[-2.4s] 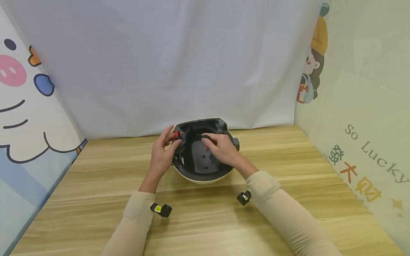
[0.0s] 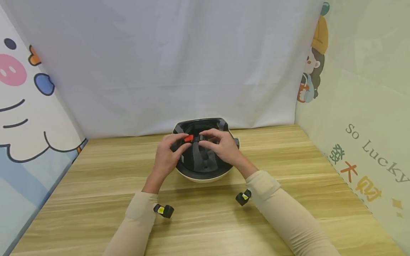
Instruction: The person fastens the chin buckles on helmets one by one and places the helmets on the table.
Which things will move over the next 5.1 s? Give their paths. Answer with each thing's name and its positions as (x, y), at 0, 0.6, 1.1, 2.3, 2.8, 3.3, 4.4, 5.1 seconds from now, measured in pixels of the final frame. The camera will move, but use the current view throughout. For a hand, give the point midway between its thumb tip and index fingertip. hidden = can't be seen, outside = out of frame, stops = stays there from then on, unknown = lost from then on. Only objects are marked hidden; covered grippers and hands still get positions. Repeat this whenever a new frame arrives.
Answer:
left hand: (188, 139) (188, 139) (188, 141) (189, 146) (190, 145) (190, 144) (168, 133) (175, 140)
right hand: (198, 139) (199, 139) (199, 142) (194, 147) (195, 146) (196, 144) (197, 141) (194, 145)

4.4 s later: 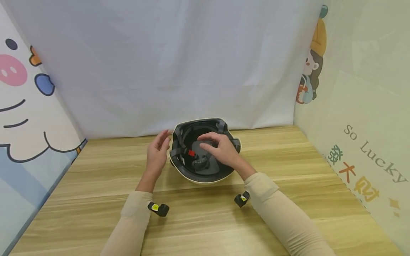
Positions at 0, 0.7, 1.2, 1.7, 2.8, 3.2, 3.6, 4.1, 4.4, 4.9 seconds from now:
left hand: (168, 133) (176, 141) (175, 141) (174, 141) (174, 140) (175, 139) (176, 138) (174, 138) (174, 138) (170, 135)
right hand: (197, 142) (194, 146) (186, 166) (212, 134) (223, 138) (222, 140) (217, 141) (210, 146) (202, 156) (198, 172)

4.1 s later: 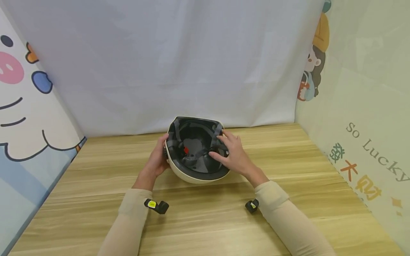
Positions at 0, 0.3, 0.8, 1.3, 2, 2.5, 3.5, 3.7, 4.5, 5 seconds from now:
cream helmet with chin strap: (198, 150) (197, 150) (197, 148) (199, 144) (200, 143) (203, 145) (206, 148) stops
left hand: (174, 136) (173, 136) (169, 133) (167, 133) (177, 136) (179, 135) (182, 134) stops
right hand: (210, 144) (202, 155) (197, 171) (203, 163) (203, 160) (204, 131) (197, 132) (199, 133) (204, 134) (209, 128)

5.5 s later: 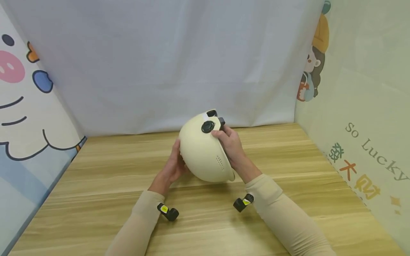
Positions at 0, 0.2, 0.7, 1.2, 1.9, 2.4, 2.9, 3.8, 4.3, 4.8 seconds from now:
right hand: (209, 126) (213, 122) (205, 128) (200, 128) (201, 122) unknown

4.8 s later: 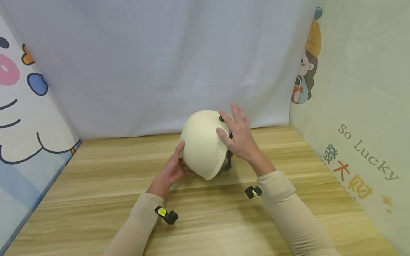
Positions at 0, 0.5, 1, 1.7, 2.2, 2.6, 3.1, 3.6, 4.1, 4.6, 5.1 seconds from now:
cream helmet with chin strap: (206, 144) (203, 144) (202, 144) (198, 143) (194, 142) (195, 142) (196, 142) (198, 143) (201, 145) stops
left hand: (184, 140) (183, 141) (182, 140) (176, 139) (173, 138) (169, 137) (174, 140) (178, 143) (183, 147) stops
right hand: (215, 120) (212, 124) (212, 123) (210, 127) (201, 126) (201, 128) (201, 129) (204, 129) (208, 130) (212, 131) (212, 132)

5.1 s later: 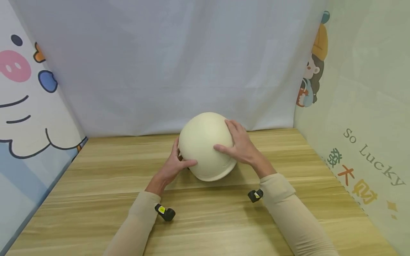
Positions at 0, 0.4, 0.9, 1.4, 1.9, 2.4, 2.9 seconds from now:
cream helmet with chin strap: (208, 146) (210, 148) (212, 150) (214, 152) (215, 154) (214, 156) (213, 157)
right hand: (217, 132) (217, 133) (222, 136) (225, 136) (225, 141) (225, 144) (224, 146)

